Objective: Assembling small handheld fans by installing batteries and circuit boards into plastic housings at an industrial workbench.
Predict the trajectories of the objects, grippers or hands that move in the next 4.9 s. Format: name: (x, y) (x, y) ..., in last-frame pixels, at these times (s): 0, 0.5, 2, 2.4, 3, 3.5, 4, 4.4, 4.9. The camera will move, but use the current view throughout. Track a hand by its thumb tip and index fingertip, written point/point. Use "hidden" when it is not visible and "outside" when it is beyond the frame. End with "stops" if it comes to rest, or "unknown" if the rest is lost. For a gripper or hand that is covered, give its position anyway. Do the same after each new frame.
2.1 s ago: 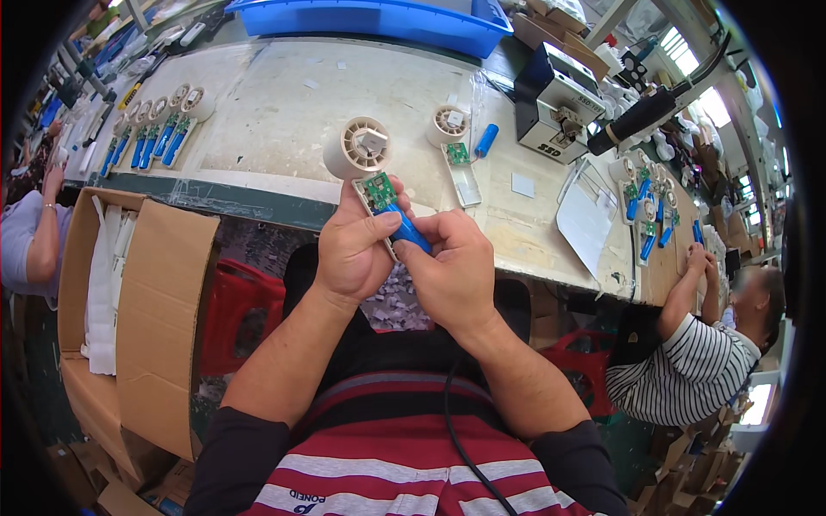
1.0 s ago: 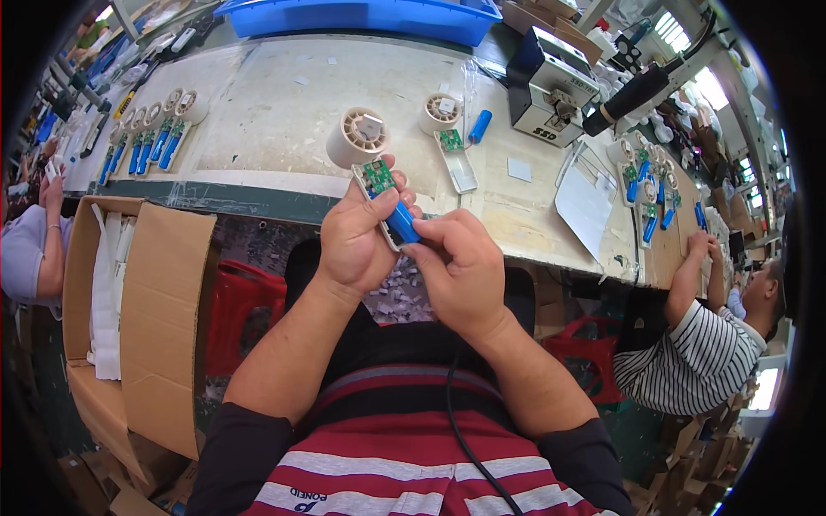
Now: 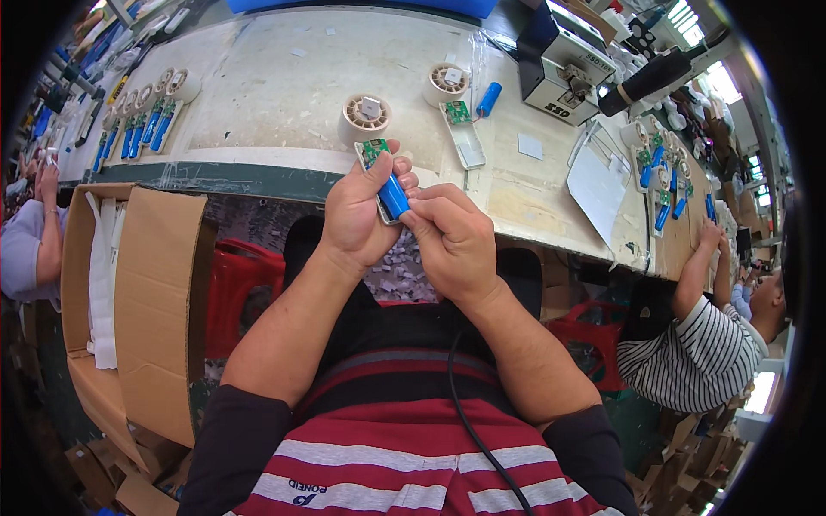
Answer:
white handheld fan housing with circuit board: (373, 152) (379, 147) (300, 61) (194, 103) (205, 94) stops
blue cylindrical battery: (394, 196) (391, 194) (289, 102) (184, 136) (196, 122) stops
white handheld fan housing with circuit board: (456, 112) (456, 112) (456, 112) (456, 112) (431, 126) (427, 130) (430, 135) stops
left hand: (377, 151)/(399, 143) (379, 148)/(404, 148) (316, 89)/(306, 75) (191, 115)/(183, 116) (424, 134)/(443, 129) (424, 145)/(437, 124) (427, 154)/(439, 125) (430, 159)/(443, 126) (433, 164)/(443, 128)
right hand: (408, 214)/(412, 210) (406, 215)/(412, 211) (419, 196)/(420, 184) (489, 169)/(496, 161) (432, 189)/(451, 159) (425, 215)/(441, 179) (440, 196)/(448, 180) (457, 193)/(443, 182) (452, 210)/(446, 201)

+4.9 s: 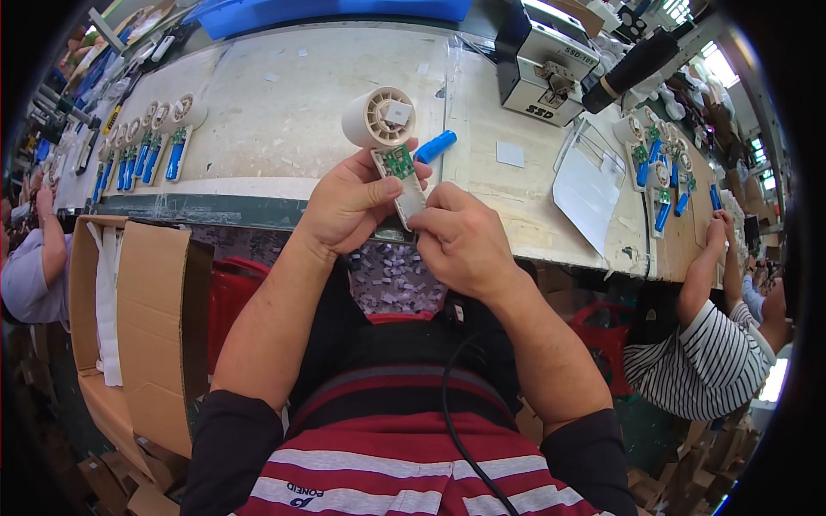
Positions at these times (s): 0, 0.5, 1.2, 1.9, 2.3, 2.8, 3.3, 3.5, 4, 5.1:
white handheld fan housing with circuit board: (398, 160) (398, 161) (394, 157) (372, 159) (364, 152) (357, 152) (358, 155) (356, 152) (358, 138) (361, 137)
blue cylindrical battery: (436, 146) (436, 146) (436, 146) (428, 174) (432, 192) (396, 208) (389, 198) (386, 193) (380, 180) (374, 174)
left hand: (399, 186)/(412, 145) (397, 185)/(411, 142) (395, 181)/(410, 141) (372, 180)/(385, 141) (363, 170)/(380, 136) (355, 174)/(371, 135) (354, 175)/(372, 136) (357, 174)/(373, 135) (371, 157)/(385, 141) (367, 152)/(385, 147)
right hand: (425, 230)/(417, 222) (422, 222)/(421, 220) (431, 220)/(439, 217) (453, 180)/(444, 173) (445, 207)/(439, 190) (412, 223)/(379, 177) (394, 224)/(386, 178) (387, 215)/(389, 178) (392, 213)/(394, 191) (392, 194)/(390, 189)

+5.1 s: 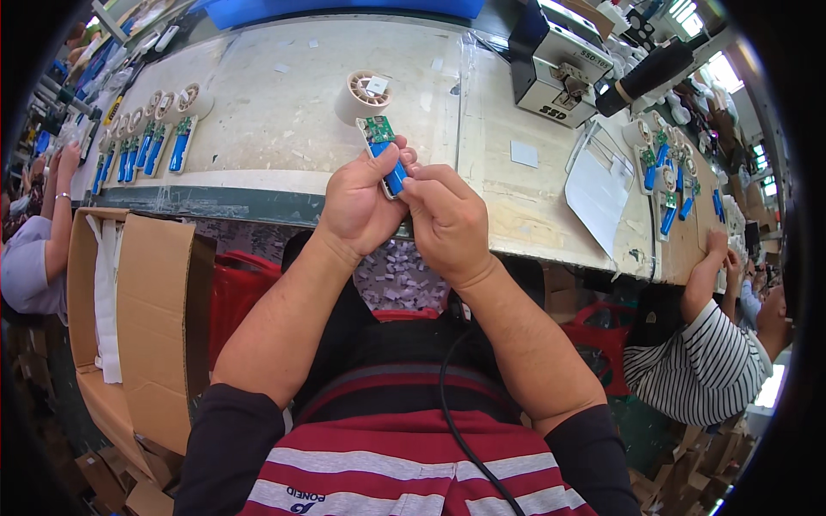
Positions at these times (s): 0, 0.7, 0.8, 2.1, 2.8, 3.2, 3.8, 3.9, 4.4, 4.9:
white handheld fan housing with circuit board: (378, 130) (302, 110) (286, 112) (192, 120) stops
blue cylindrical battery: (391, 169) (297, 152) (283, 154) (180, 149) stops
white sticker backing sheet: (598, 191) hidden hidden (614, 188) outside hidden hidden hidden hidden hidden
white handheld fan housing with circuit board: hidden hidden hidden (650, 156) (650, 156) (650, 156) (646, 153) (645, 161) (577, 193) (558, 187)
blue cylindrical battery: hidden hidden hidden (652, 174) (652, 174) (652, 174) (643, 163) (643, 170) (581, 190) (582, 199)
left hand: (382, 146)/(401, 141) (320, 126)/(322, 113) (305, 123)/(305, 112) (457, 160)/(451, 160) outside (410, 13)/(401, 7) (520, 174)/(528, 166) (524, 168)/(530, 161) (535, 193)/(553, 149) (512, 189)/(529, 151)
right hand: (408, 190)/(407, 185) (453, 198)/(455, 177) (452, 199)/(454, 179) (590, 255)/(598, 242) (567, 278)/(575, 265) (642, 223)/(651, 215) (632, 175)/(629, 170) (632, 184)/(628, 179) (578, 217)/(573, 211) (573, 201)/(577, 183)

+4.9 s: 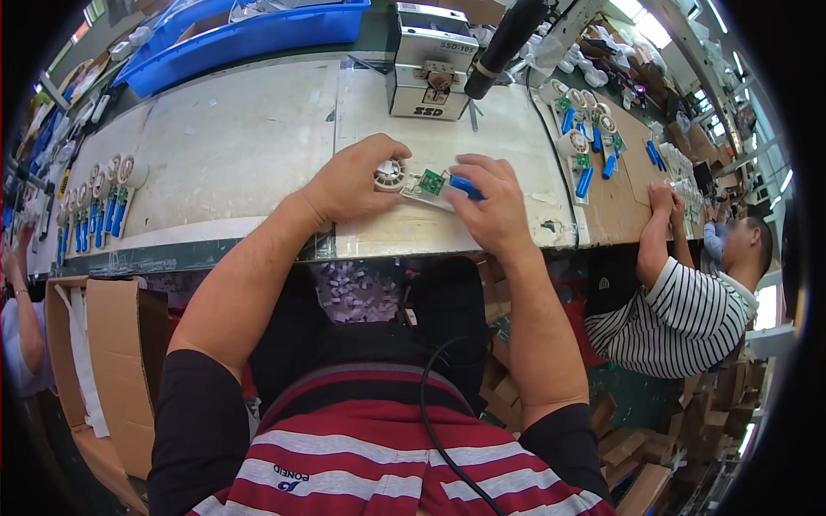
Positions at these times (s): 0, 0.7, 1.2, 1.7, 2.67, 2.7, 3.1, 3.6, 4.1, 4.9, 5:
left hand: (394, 196)/(403, 156) (408, 189)/(412, 175) (396, 193)/(407, 171) (409, 192)/(410, 174) (407, 188)/(402, 172) (407, 189)/(402, 173) (403, 192)/(402, 175) (402, 196)/(406, 177) (394, 196)/(409, 175) (396, 185)/(410, 166) (398, 185)/(412, 166)
right hand: (457, 191)/(456, 173) (439, 196)/(431, 175) (435, 197)/(428, 177) (436, 199)/(430, 172) (427, 196)/(428, 194) (428, 199)/(430, 196) (428, 187)/(422, 183) (435, 196)/(433, 179) (426, 201)/(425, 183) (435, 173)/(430, 163) (434, 173)/(430, 163)

